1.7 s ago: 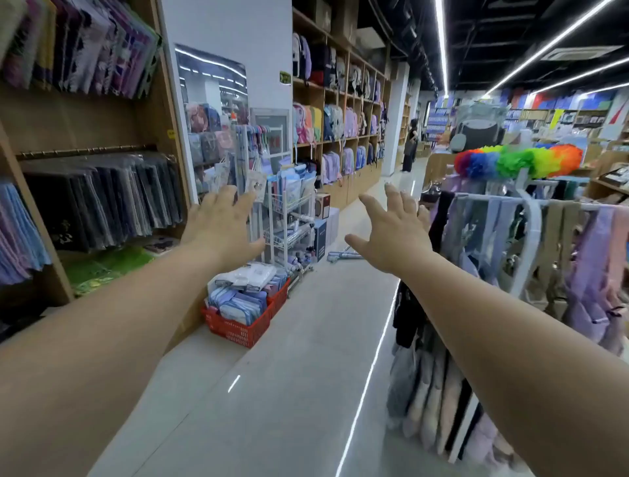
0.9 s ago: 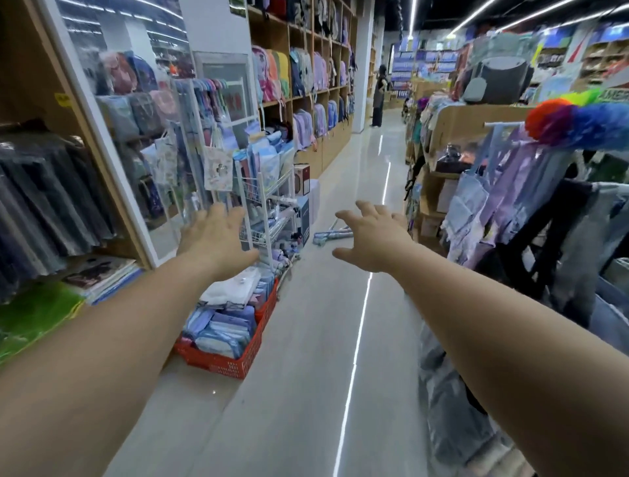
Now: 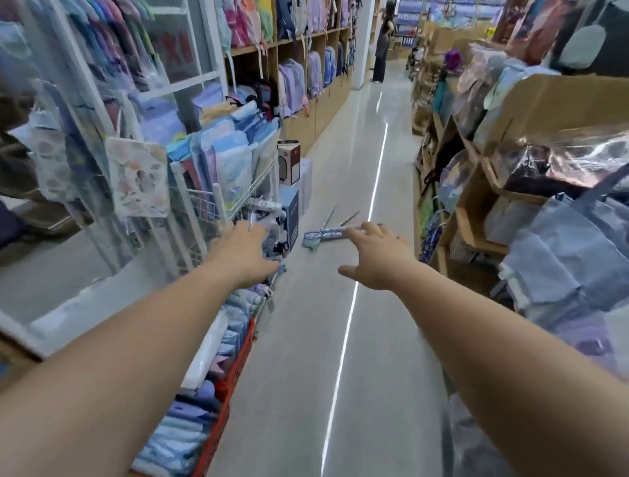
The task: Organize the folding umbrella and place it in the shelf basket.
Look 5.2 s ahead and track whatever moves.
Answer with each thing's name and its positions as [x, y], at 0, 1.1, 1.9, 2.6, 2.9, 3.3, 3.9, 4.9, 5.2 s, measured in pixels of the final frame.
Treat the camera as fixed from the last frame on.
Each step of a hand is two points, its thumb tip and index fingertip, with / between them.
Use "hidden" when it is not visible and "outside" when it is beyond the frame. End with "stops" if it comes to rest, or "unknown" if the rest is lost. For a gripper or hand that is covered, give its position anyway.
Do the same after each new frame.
pale gray-green wrapped umbrella: hidden hidden [258, 213] [250, 249] stops
pale blue cartoon-print wrapped umbrella: hidden hidden hidden [220, 240] [220, 240] [220, 240] [226, 236] [254, 202] [263, 195]
left hand: [281, 263]/[264, 228] [280, 201]/[261, 197] [272, 215]/[256, 219] [248, 249]/[238, 250] [249, 249]/[237, 249] [246, 247]/[238, 248] [240, 246]/[233, 245] [251, 227]/[234, 228] [250, 232]/[233, 235]
right hand: [337, 267]/[344, 230] [304, 184]/[300, 177] [282, 206]/[271, 205] [252, 237]/[237, 232] [253, 239]/[239, 238] [247, 241]/[236, 242] [246, 240]/[233, 238] [261, 201]/[253, 200] [266, 195]/[259, 192]

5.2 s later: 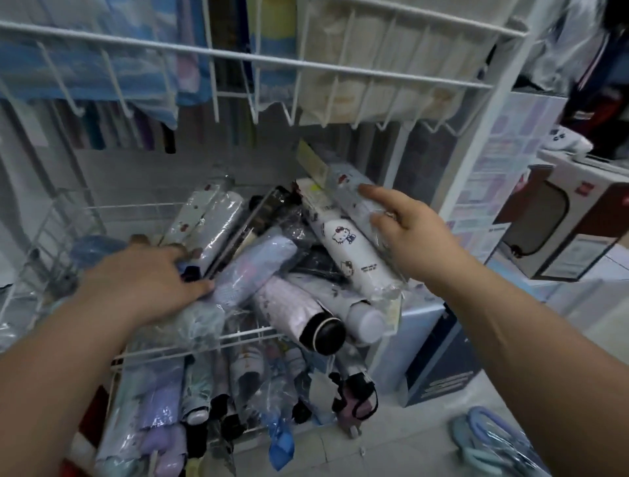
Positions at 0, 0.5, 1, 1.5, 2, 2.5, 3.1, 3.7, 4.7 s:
blue folding umbrella with black end: [101, 253] [108, 260] [188, 224] [362, 203] [351, 201] [339, 200] stops
pale gray-green wrapped umbrella: [172, 327] [172, 327] [172, 327] [172, 327] [172, 327] [172, 327] [129, 315] [73, 284] [65, 274]
pale blue cartoon-print wrapped umbrella: [356, 197] [337, 186] [328, 201] stops
left hand: [223, 279]/[191, 250] [201, 277]/[195, 261] [224, 276]/[213, 244] [373, 251]/[379, 205] [361, 257]/[337, 196] [112, 292]/[103, 271] [96, 286]/[104, 263] [75, 299]/[91, 266] [178, 265]/[180, 236]
right hand: [376, 210]/[359, 185] [321, 220]/[327, 190] [207, 213]/[201, 199] [355, 176]/[359, 153] [352, 193]/[356, 166] [109, 282]/[127, 265] [105, 301]/[122, 271] [80, 287]/[98, 252] [183, 240]/[183, 221]

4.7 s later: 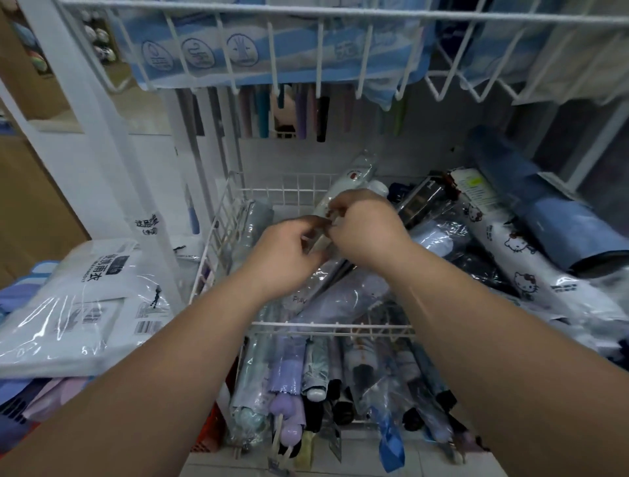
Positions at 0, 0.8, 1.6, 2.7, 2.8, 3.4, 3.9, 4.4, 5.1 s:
lavender wrapped umbrella: [378, 275] [388, 269] [349, 223] [249, 246] [244, 247] [232, 219] stops
mint cherry-print wrapped umbrella: [341, 192] [341, 192] [341, 192] [341, 192] [341, 192] [341, 192] [326, 211] [341, 202] [304, 222]
white wrapped umbrella with bear print: [324, 266] [324, 266] [324, 266] [324, 266] [324, 266] [324, 266] [324, 266] [337, 249] [322, 248]
left hand: [329, 250]/[330, 222] [383, 303]/[379, 245] [356, 231]/[344, 209] [278, 243]/[245, 210] [270, 247]/[247, 214] [236, 277]/[247, 251] [311, 239]/[312, 206] [347, 264]/[339, 201] [315, 247]/[316, 212]
right hand: [334, 226]/[331, 208] [427, 255]/[409, 239] [405, 199]/[431, 140] [267, 241]/[262, 224] [260, 239]/[252, 222] [238, 254]/[246, 224] [343, 203]/[347, 188] [364, 231]/[362, 223] [328, 238]/[338, 202]

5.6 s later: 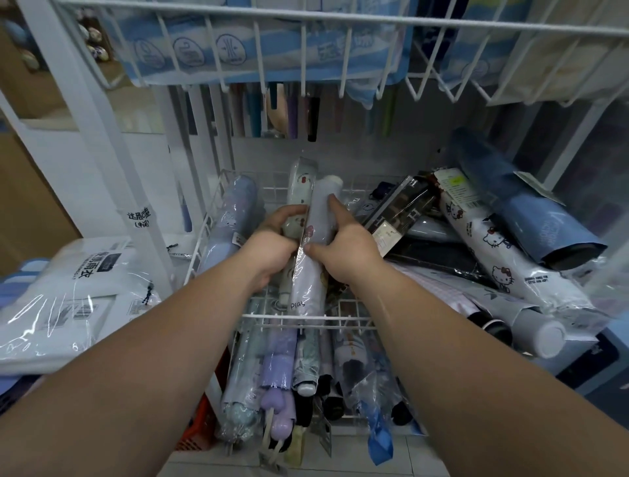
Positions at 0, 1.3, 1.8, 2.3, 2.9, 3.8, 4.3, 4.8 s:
mint cherry-print wrapped umbrella: [297, 211] [275, 259] [273, 274] [271, 290] stops
white wrapped umbrella with bear print: [314, 246] [325, 245] [273, 246] [256, 253] [258, 240] stops
brown checkered wrapped umbrella: [396, 216] [396, 216] [396, 216] [396, 216] [366, 242] [364, 221] [318, 250] [301, 254]
left hand: [297, 255]/[310, 212] [264, 244]/[265, 226] [231, 237]/[240, 207] [232, 242]/[247, 216] [322, 233]/[327, 206] [351, 218]/[360, 177] [303, 236]/[305, 203] [309, 276]/[310, 240]
right hand: [306, 245]/[333, 193] [318, 234]/[330, 190] [259, 229]/[277, 204] [252, 253]/[264, 220] [359, 204]/[381, 181] [367, 218]/[392, 159] [325, 240]/[335, 187] [308, 251]/[312, 222]

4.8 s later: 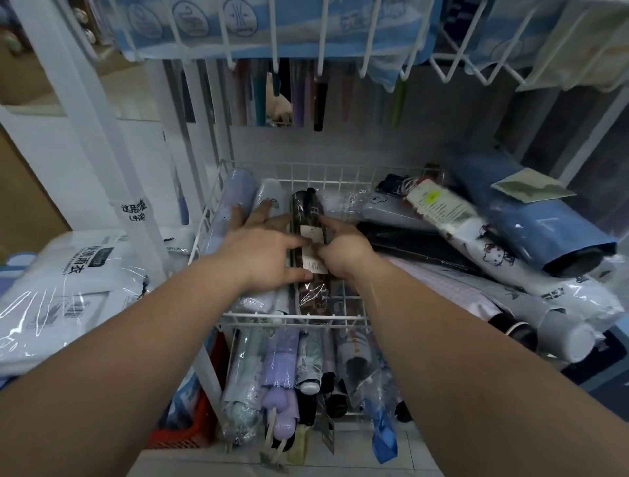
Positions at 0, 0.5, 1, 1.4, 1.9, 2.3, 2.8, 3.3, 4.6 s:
blue folding umbrella with black end: [526, 211] [431, 233] [428, 234] [381, 219] [305, 242] [296, 242] [297, 243] [306, 276] [306, 276]
brown checkered wrapped umbrella: [311, 251] [322, 242] stops
white Hello Kitty wrapped umbrella: [496, 251] [496, 251] [496, 251] [496, 251] [496, 251] [496, 251] [496, 251] [439, 260] [281, 219]
left hand: [316, 273]/[315, 235] [361, 246]/[357, 234] [411, 227]/[404, 198] [370, 226]/[364, 185] [281, 246]/[286, 229] [305, 241]/[305, 212] [311, 266]/[312, 212] [396, 249]/[392, 211] [262, 196]/[274, 177]
right hand: [313, 246]/[317, 215] [363, 209]/[360, 196] [400, 213]/[414, 165] [378, 196]/[371, 155] [301, 235]/[313, 196] [300, 229]/[302, 210] [312, 243]/[306, 225] [384, 221]/[387, 201] [272, 201]/[286, 181]

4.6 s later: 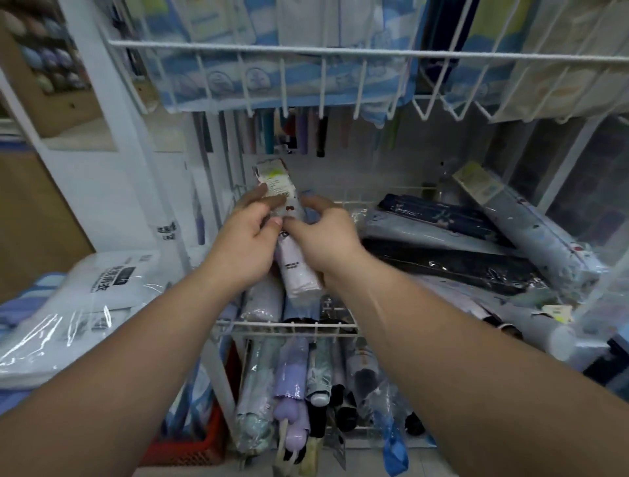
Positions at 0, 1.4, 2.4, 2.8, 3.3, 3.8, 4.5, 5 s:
white Hello Kitty wrapped umbrella: [290, 236] [275, 216] stops
pink umbrella with black cap: [462, 303] [457, 314] [361, 259] [287, 257] [305, 219] stops
gray wrapped umbrella with line drawing: [432, 234] [432, 234] [432, 234] [432, 234] [432, 234] [419, 221] [408, 219] [419, 220]
left hand: [273, 216]/[283, 200] [394, 293]/[400, 284] [348, 240]/[341, 210] [287, 236]/[294, 223] [325, 232]/[343, 222] [375, 229]/[375, 207] [355, 229]/[358, 212] [351, 238]/[355, 209]
right hand: [282, 220]/[294, 202] [406, 311]/[415, 289] [348, 242]/[363, 212] [291, 241]/[302, 220] [385, 243]/[386, 222] [424, 232]/[414, 213] [408, 261]/[396, 205] [412, 251]/[403, 203]

